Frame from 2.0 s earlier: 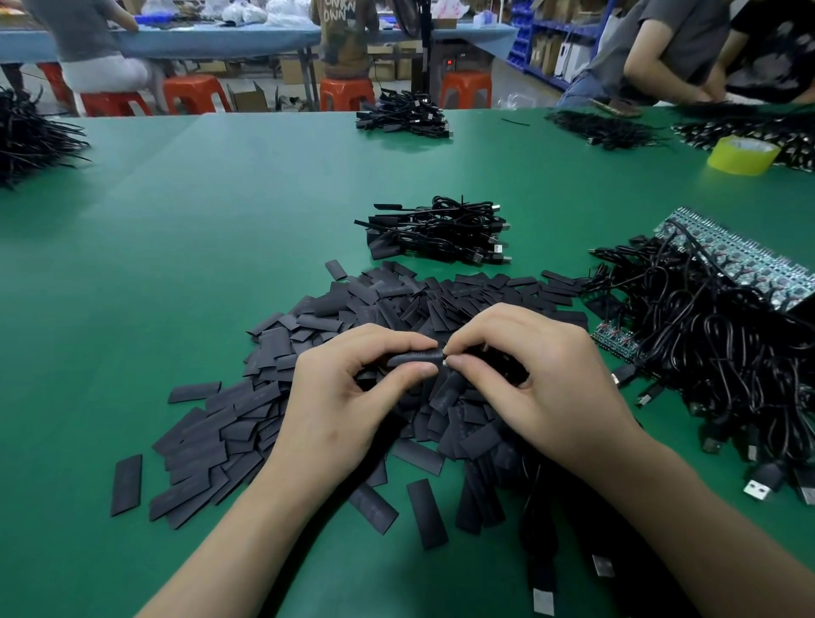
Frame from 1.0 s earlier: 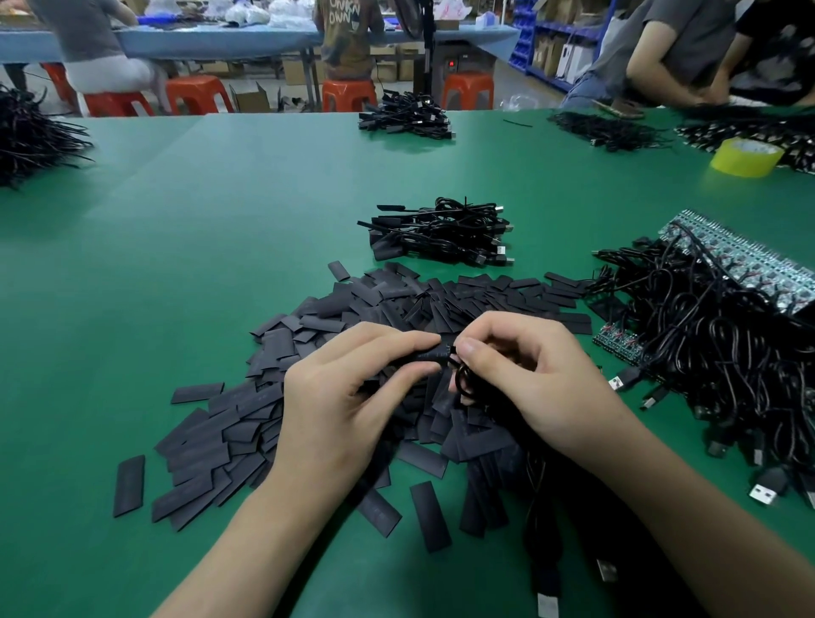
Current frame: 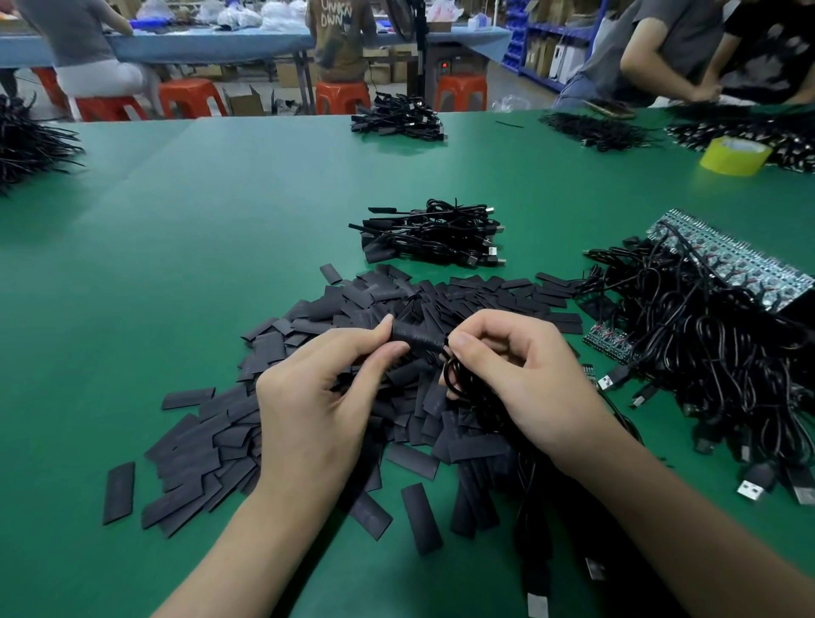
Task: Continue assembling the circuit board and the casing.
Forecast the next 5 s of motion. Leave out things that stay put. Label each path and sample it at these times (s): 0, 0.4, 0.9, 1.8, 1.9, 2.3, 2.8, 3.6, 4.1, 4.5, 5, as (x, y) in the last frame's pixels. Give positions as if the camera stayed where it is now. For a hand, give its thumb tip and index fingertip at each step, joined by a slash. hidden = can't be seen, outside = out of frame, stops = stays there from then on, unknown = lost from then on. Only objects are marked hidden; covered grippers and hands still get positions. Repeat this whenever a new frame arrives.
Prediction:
black USB cable with small circuit board: (481, 395) (479, 397) (466, 406) (458, 420) (458, 420) (473, 411) (476, 416) (467, 400) (435, 186) (431, 213) (431, 213)
black heat-shrink sleeve: (418, 336) (419, 337) (415, 335) (412, 354) (410, 357) (416, 343) (415, 346) (391, 323) (385, 180) hidden hidden
circuit board strip with attached cables: (555, 497) (555, 497) (555, 497) (555, 497) (555, 497) (555, 497) (555, 497) (555, 497) (555, 497) (555, 497) (565, 431)
left hand: (395, 345)/(391, 328) (409, 346)/(397, 325) (426, 363)/(406, 319) (416, 372)/(416, 341) (411, 368)/(415, 343) (400, 340)/(406, 324) (402, 344)/(399, 342) (366, 321)/(366, 314) (422, 358)/(425, 360) (444, 376)/(446, 379) (453, 383)/(457, 373)
right hand: (454, 339)/(451, 364) (451, 342)/(450, 365) (441, 354)/(442, 371) (430, 374)/(421, 370) (427, 376)/(420, 372) (442, 356)/(428, 353) (437, 365)/(425, 357) (439, 368)/(437, 343) (425, 172)/(417, 157) (471, 328)/(477, 326) (506, 362)/(518, 355)

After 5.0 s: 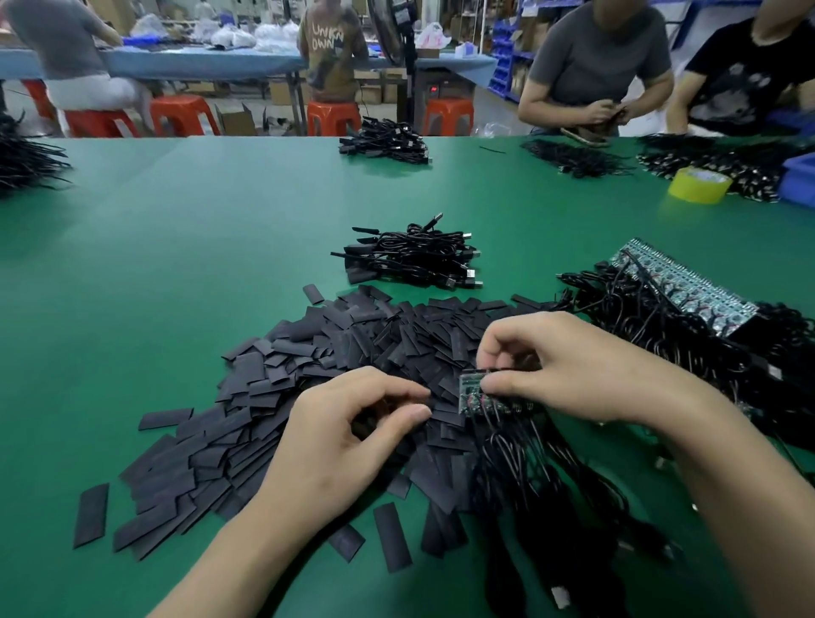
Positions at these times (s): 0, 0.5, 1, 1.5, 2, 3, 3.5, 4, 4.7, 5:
circuit board strip with attached cables: (522, 452) (479, 457) (474, 468) (492, 478) (537, 522) stops
black USB cable with small circuit board: hidden hidden hidden (433, 522) (424, 503) (493, 467) (500, 485) (495, 472) (495, 480) (496, 482)
black heat-shrink sleeve: hidden hidden hidden hidden hidden (387, 388) (405, 392) (378, 370) (393, 396) (400, 402)
left hand: (424, 406)/(429, 395) (419, 406)/(422, 411) (414, 404)/(416, 415) (413, 404)/(416, 419) (398, 387)/(400, 380) (369, 380)/(374, 390) (418, 405)/(413, 372) (385, 378)/(386, 356) (398, 397)/(400, 374) (402, 408)/(407, 383)
right hand: (476, 385)/(487, 378) (426, 405)/(434, 408) (422, 413)/(432, 412) (435, 415)/(436, 406) (397, 419)/(413, 429) (449, 355)/(437, 379) (418, 385)/(441, 405) (436, 368)/(439, 388) (428, 392)/(433, 413) (430, 395)/(436, 415)

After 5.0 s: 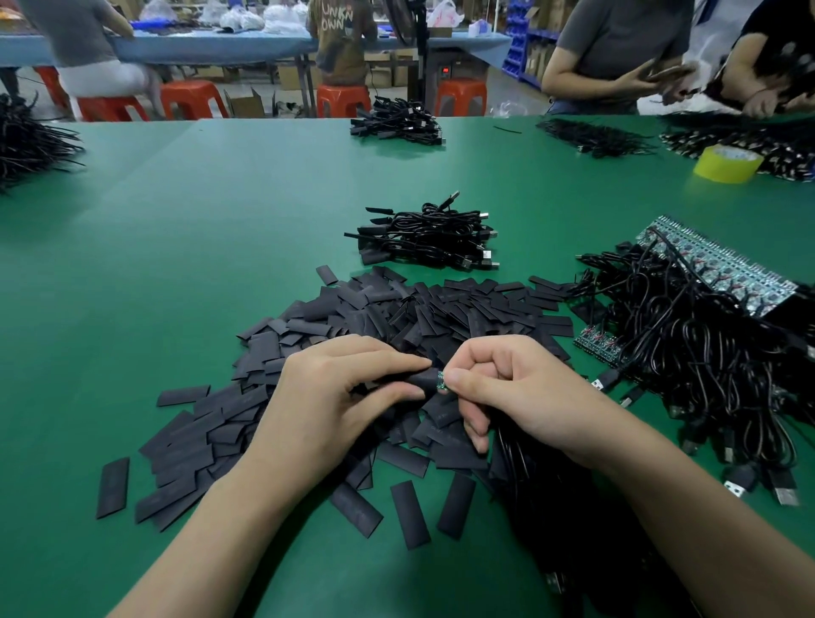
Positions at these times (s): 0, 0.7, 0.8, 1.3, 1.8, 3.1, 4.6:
circuit board strip with attached cables: (570, 497) (570, 497) (570, 497) (570, 497) (570, 497) (570, 497) (552, 456)
black USB cable with small circuit board: (516, 461) (511, 455) (511, 456) (507, 450) (507, 454) (491, 451) (452, 275)
black heat-shrink sleeve: (418, 380) (414, 371) (416, 372) (414, 366) (420, 370) (419, 342) hidden
left hand: (420, 385)/(425, 361) (420, 373)/(420, 355) (421, 374)/(421, 355) (418, 368)/(416, 347) (423, 374)/(421, 353) (419, 359)/(404, 311) (433, 382)/(449, 367)
right hand: (447, 374)/(454, 394) (448, 374)/(456, 377) (449, 377)/(457, 378) (449, 366)/(446, 370) (444, 371)/(445, 392) (447, 358)/(442, 366) (517, 385)/(533, 373)

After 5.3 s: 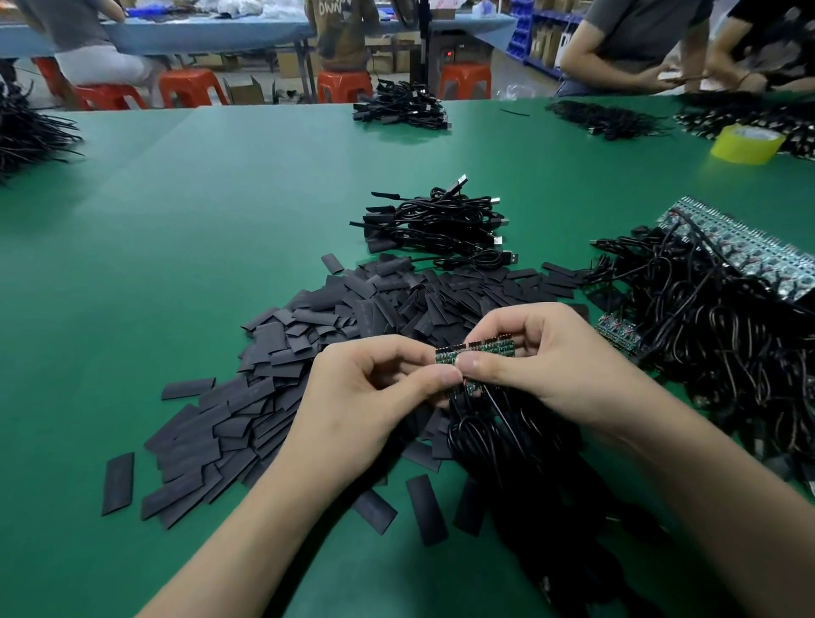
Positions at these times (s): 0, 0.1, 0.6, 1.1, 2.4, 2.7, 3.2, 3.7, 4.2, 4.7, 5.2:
circuit board strip with attached cables: (499, 427) (497, 430) (499, 435) (558, 454) (556, 486) stops
black USB cable with small circuit board: hidden hidden (457, 443) (479, 438) (432, 421) (455, 416) (537, 430) (530, 453) (528, 445) (523, 449) (519, 451)
black heat-shrink sleeve: hidden hidden hidden hidden hidden hidden (394, 396) (433, 359) (407, 341) (405, 347) (416, 359)
left hand: (454, 370)/(449, 376) (450, 374)/(443, 381) (447, 375)/(451, 380) (459, 369)/(443, 373) (401, 308)/(395, 324) (402, 318)/(411, 326) (383, 398)/(407, 391) (429, 372)/(430, 346) (409, 354)/(408, 333) (405, 357)/(404, 339) (420, 367)/(418, 345)
right hand: (454, 360)/(459, 362) (449, 365)/(452, 358) (451, 375)/(447, 364) (520, 353)/(525, 347) (424, 384)/(415, 376) (440, 346)/(431, 371) (487, 318)/(495, 334) (446, 349)/(459, 374) (469, 324)/(502, 366) (453, 351)/(501, 388) (457, 353)/(502, 388)

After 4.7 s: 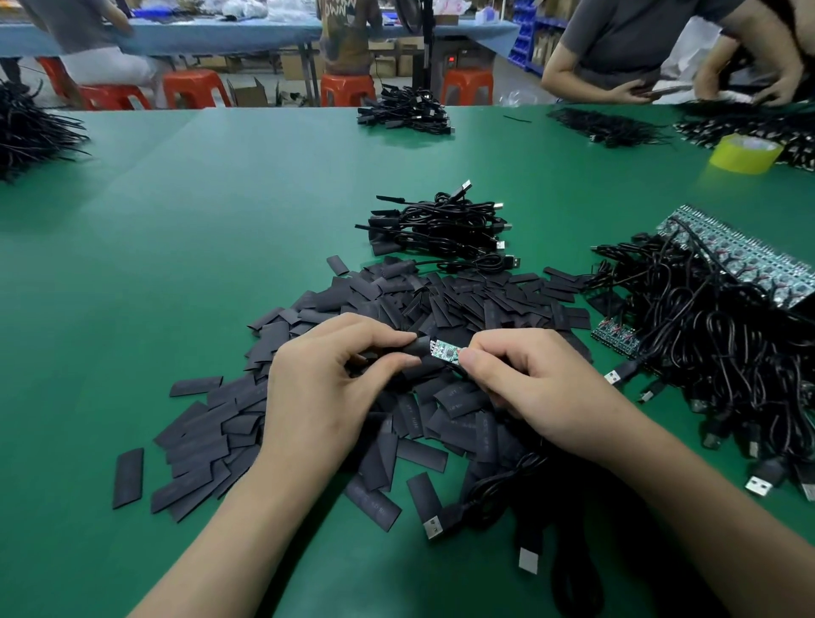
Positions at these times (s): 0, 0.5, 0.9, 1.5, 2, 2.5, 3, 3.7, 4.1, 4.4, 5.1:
black USB cable with small circuit board: (525, 449) (521, 451) (521, 456) (516, 446) (513, 446) (515, 446) (519, 443) (517, 437) (521, 437) (521, 423) (461, 367)
black heat-shrink sleeve: (410, 348) (421, 360) (423, 367) (420, 353) (424, 354) (424, 352) (429, 357) (433, 360) (431, 344) (431, 333) (401, 307)
left hand: (410, 358)/(410, 339) (425, 367)/(423, 345) (418, 371)/(424, 348) (421, 361)/(422, 339) (430, 358)/(431, 337) (428, 357)/(432, 337) (434, 360)/(437, 337) (434, 364)/(436, 341) (436, 355)/(425, 318) (423, 344)/(405, 316) (408, 336)/(383, 285)
right hand: (457, 352)/(504, 389) (461, 354)/(504, 389) (455, 366)/(496, 400) (464, 353)/(470, 351) (462, 355)/(474, 357) (463, 354)/(473, 355) (456, 359)/(461, 354) (460, 355)/(459, 375) (462, 347)/(462, 370) (462, 344)/(461, 366) (436, 384)/(423, 332)

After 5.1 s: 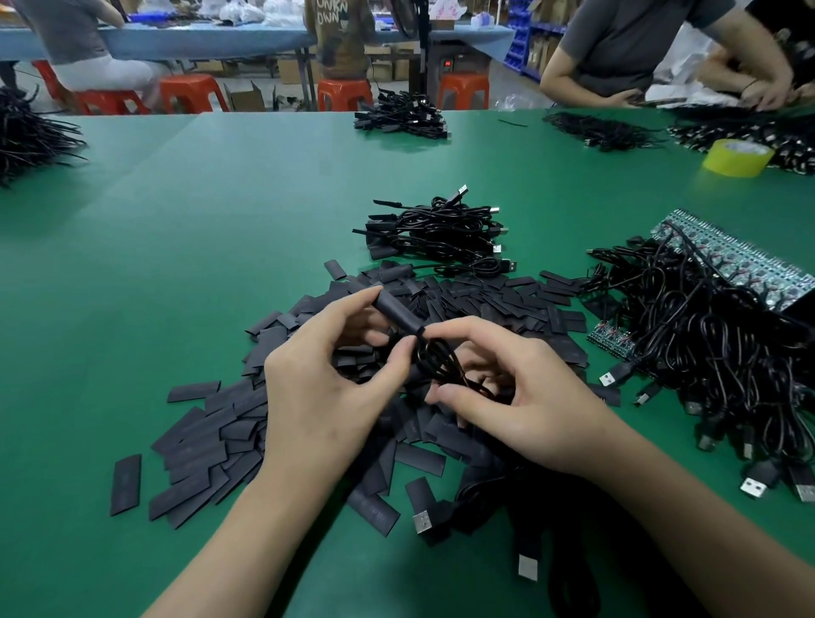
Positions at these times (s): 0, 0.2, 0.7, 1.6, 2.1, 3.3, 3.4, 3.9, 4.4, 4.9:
circuit board strip with attached cables: (551, 489) (551, 489) (551, 489) (568, 470) (515, 419) (502, 440) (521, 441) (539, 474) stops
black USB cable with small circuit board: (458, 372) (451, 363) (470, 214) (445, 197) stops
black heat-shrink sleeve: (399, 312) (388, 307) (416, 188) hidden hidden hidden hidden hidden hidden hidden
black USB cable with small circuit board: hidden hidden hidden hidden hidden (453, 489) (451, 486) (441, 464) (570, 341) (506, 367)
left hand: (406, 340)/(380, 290) (395, 337)/(371, 293) (450, 369)/(432, 327) (459, 386)/(453, 374) (483, 413)/(476, 432) (454, 382)/(462, 380) (450, 374)/(454, 372) (438, 351)/(426, 351) (424, 381)/(415, 357) (420, 356)/(427, 361)
right hand: (434, 388)/(421, 337) (445, 377)/(444, 351) (464, 223)/(462, 205) (538, 398)/(566, 382) (482, 324)/(495, 320) (460, 369)/(453, 368) (472, 366)/(468, 366) (437, 387)/(439, 394) (554, 281)/(557, 316) (454, 360)/(459, 364)

